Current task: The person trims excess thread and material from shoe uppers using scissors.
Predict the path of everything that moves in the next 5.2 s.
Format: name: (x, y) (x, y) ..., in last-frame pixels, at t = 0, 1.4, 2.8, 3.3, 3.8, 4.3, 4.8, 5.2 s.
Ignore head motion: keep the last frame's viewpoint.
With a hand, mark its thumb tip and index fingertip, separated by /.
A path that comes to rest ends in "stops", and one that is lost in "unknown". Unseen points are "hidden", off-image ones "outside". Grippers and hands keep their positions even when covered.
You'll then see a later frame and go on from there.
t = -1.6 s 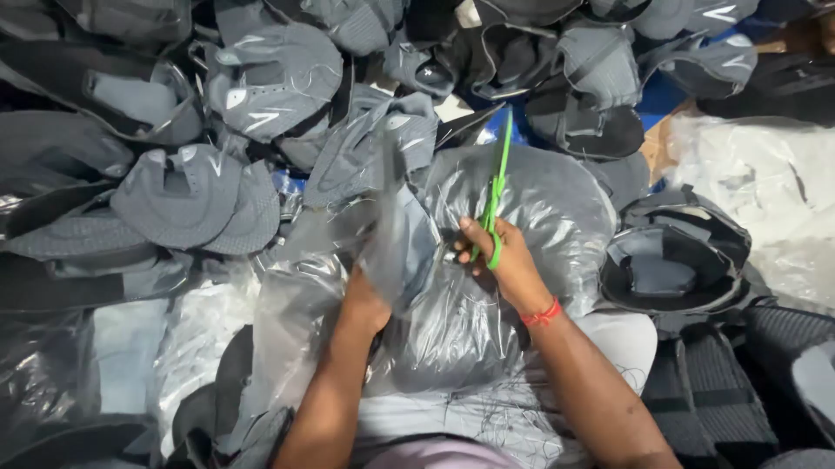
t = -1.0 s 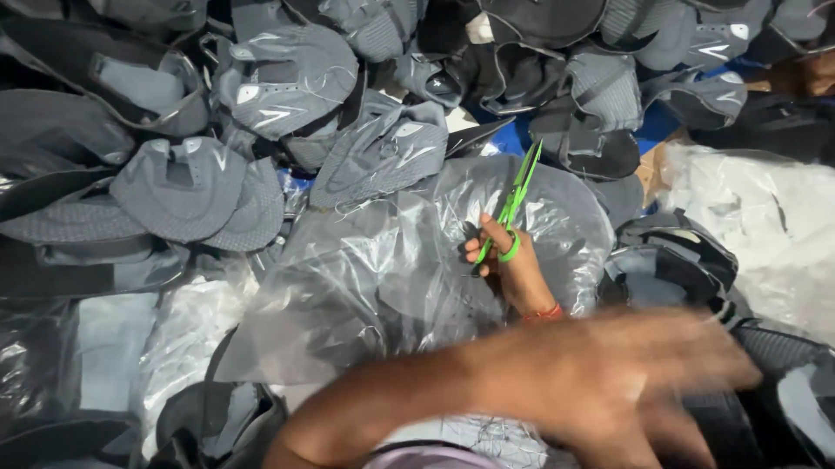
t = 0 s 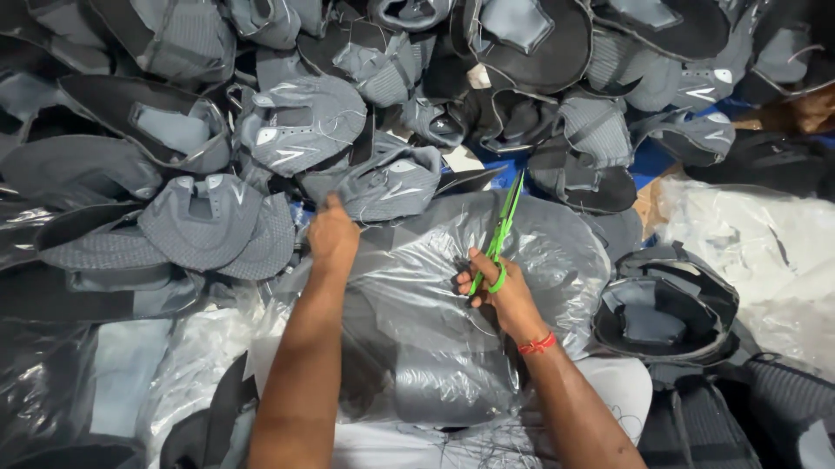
green scissors: (500, 237) (375, 232) (338, 238) (342, 236) (356, 232) (360, 232) (323, 222) (326, 231)
grey shoe upper: (372, 185) (330, 186) (277, 173) (291, 169) (279, 179) (257, 187) (248, 188) (248, 192)
left hand: (351, 220)/(332, 195) (310, 213)/(326, 218) (280, 219)/(300, 219) (287, 218)/(305, 222) (277, 223)/(288, 224) (267, 235)/(281, 223) (265, 238)/(282, 226) (264, 239)/(279, 230)
right hand: (474, 250)/(471, 268) (404, 214)/(368, 257) (333, 224)/(348, 264) (339, 223)/(353, 263) (359, 221)/(364, 262) (364, 223)/(365, 265) (327, 204)/(325, 249) (336, 210)/(329, 262)

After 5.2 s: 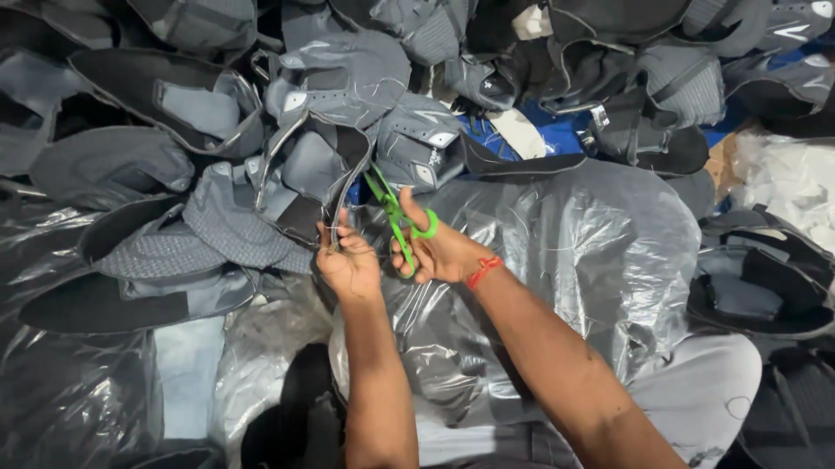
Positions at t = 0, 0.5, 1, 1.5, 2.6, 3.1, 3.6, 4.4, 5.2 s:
green scissors: (395, 215) (531, 174) (769, 200) outside outside (788, 123) (645, 172) (658, 142) (607, 167)
grey shoe upper: (313, 176) (386, 151) (627, 180) (787, 153) (634, 210) (592, 165) (531, 186) (464, 155) (415, 182)
left hand: (317, 225)/(334, 215) (375, 209)/(377, 202) (379, 198)/(368, 192) (438, 238)/(450, 222) (510, 201)/(502, 198) (324, 225)/(347, 236) (526, 231)/(512, 192) (456, 203)/(432, 159) (419, 241)/(400, 215)
right hand: (407, 193)/(398, 248) (511, 212)/(485, 208) (651, 215)/(669, 197) (801, 218)/(802, 219) (689, 235)/(691, 219) (656, 188)/(676, 159) (607, 244)/(581, 239) (626, 179)/(594, 189) (571, 217)/(588, 212)

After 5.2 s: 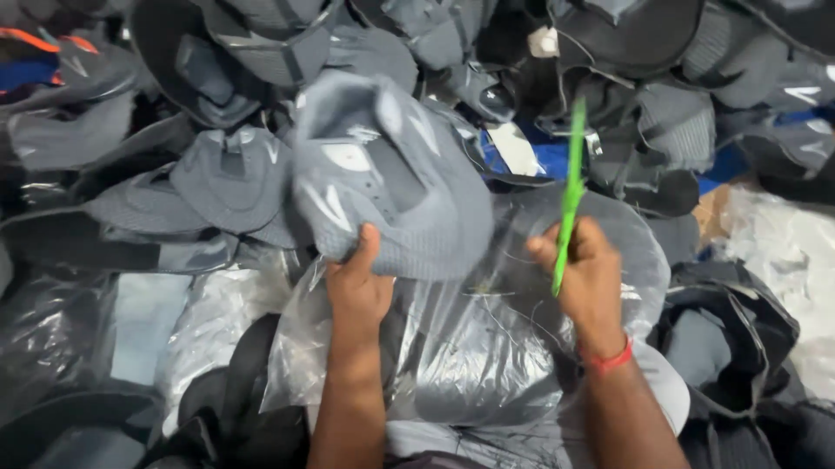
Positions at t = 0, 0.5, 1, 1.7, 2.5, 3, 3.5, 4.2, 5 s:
green scissors: (571, 202) (462, 245) (458, 246) (455, 250) (454, 248) (448, 249) (447, 251) (445, 250) (477, 236)
grey shoe upper: (385, 180) (320, 157) (320, 164) (327, 171) (325, 173) (323, 172) (345, 185) (348, 190) (381, 182)
left hand: (378, 237)/(365, 209) (342, 243)/(345, 232) (326, 241)/(315, 217) (331, 241)/(321, 220) (323, 239)/(308, 210) (329, 228)/(308, 203) (337, 227)/(320, 199) (335, 225)/(331, 206) (367, 233)/(358, 212)
right hand: (528, 243)/(547, 242) (459, 288)/(498, 271) (456, 291)/(493, 272) (454, 292)/(491, 276) (452, 290)/(495, 279) (444, 290)/(490, 276) (443, 289)/(489, 276) (444, 285)/(488, 280) (467, 264)/(488, 270)

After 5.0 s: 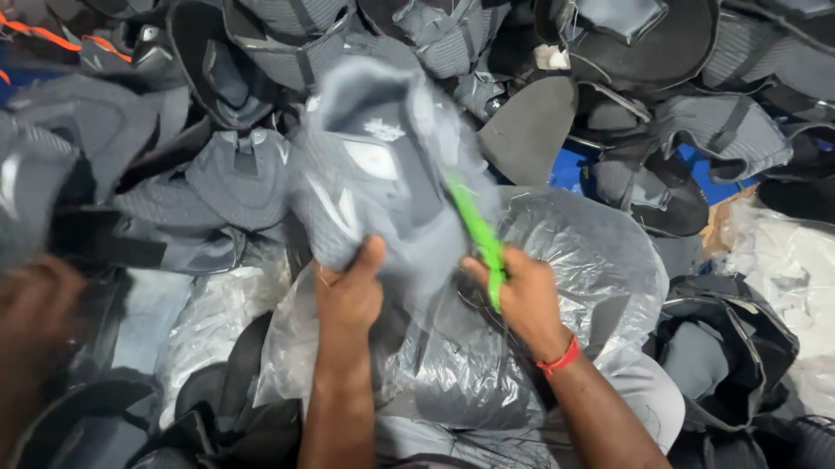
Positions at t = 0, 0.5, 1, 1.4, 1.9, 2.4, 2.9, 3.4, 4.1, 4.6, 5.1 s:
green scissors: (483, 237) (555, 196) (645, 201) (663, 198) (480, 258) (481, 253) (577, 211) (577, 200) (472, 240) (474, 238) (464, 256)
grey shoe upper: (389, 182) (434, 213) (518, 226) (461, 236) (392, 222) (372, 213) (448, 223) (440, 178) (339, 148) (347, 151) (357, 169)
left hand: (374, 233)/(366, 212) (382, 248)/(374, 208) (450, 243)/(428, 206) (472, 257)/(456, 231) (373, 218)/(350, 184) (337, 212)/(332, 195) (367, 211)/(390, 198) (422, 254)/(425, 235) (344, 226)/(336, 204) (359, 233)/(351, 210) (338, 222)/(336, 200)
right hand: (473, 265)/(493, 271) (529, 260)/(526, 252) (554, 257)/(549, 219) (570, 235)/(567, 235) (466, 333)/(478, 278) (470, 310)/(491, 296) (495, 264)/(501, 230) (523, 247)/(538, 242) (470, 282)/(512, 267) (481, 274)/(511, 272) (464, 292)/(510, 276)

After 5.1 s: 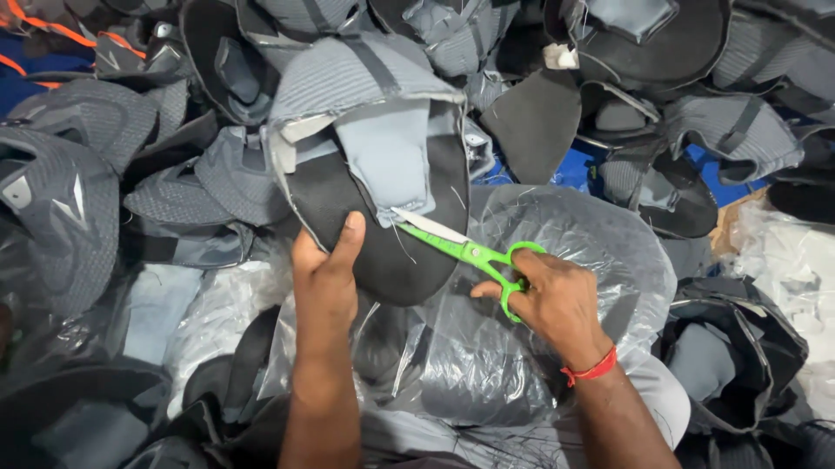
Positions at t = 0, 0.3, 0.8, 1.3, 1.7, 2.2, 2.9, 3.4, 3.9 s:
green scissors: (475, 255) (470, 254) (493, 252) (519, 248) (561, 218) (579, 227) (672, 218) (540, 226) (472, 268)
grey shoe upper: (372, 167) (389, 171) (336, 141) (318, 141) (380, 142) (398, 151) (473, 205) (421, 321) (307, 297)
left hand: (352, 218)/(350, 198) (364, 225)/(364, 202) (323, 213)/(323, 196) (309, 206)/(304, 183) (373, 215)/(371, 191) (395, 228)/(385, 205) (430, 267)/(431, 246) (390, 264)/(426, 247) (322, 221)/(301, 226)
right hand: (474, 291)/(520, 276) (478, 286)/(508, 276) (501, 278)/(536, 276) (510, 287)/(535, 275) (499, 267)/(520, 256) (494, 279)/(515, 262) (558, 238)/(589, 213) (489, 267)/(499, 267) (462, 331)/(475, 289)

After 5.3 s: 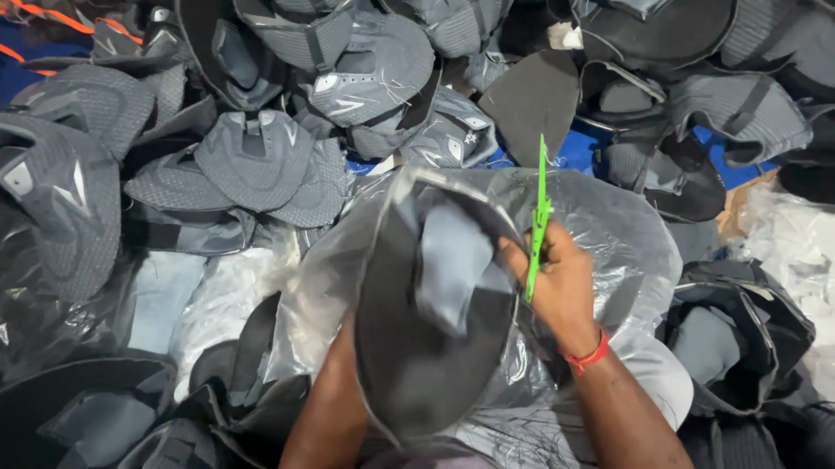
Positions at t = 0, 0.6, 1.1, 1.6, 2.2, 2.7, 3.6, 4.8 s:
green scissors: (540, 219) (601, 203) (621, 195) (568, 218) (577, 206) (564, 212) hidden (557, 263)
grey shoe upper: (437, 297) (476, 266) (443, 260) hidden hidden hidden hidden hidden
grey shoe upper: (372, 72) (372, 72) (372, 72) (372, 72) (418, 70) (479, 61) (452, 132) (471, 174)
grey shoe upper with black lining: hidden hidden hidden hidden (426, 132) (439, 133) (602, 216) (590, 235)
left hand: (390, 222)/(385, 209) (427, 292)/(456, 294) (413, 251)/(426, 243) (690, 446)/(744, 414) (392, 112)/(364, 73) (446, 95)/(434, 100) (401, 170)/(403, 146) (420, 167)/(374, 152)
right hand: (506, 245)/(527, 245) (549, 232)/(567, 231) (575, 217)/(568, 225) (536, 230)/(528, 247) (550, 229)/(544, 251) (543, 228)/(538, 258) (511, 264)/(510, 281) (588, 309)/(510, 286)

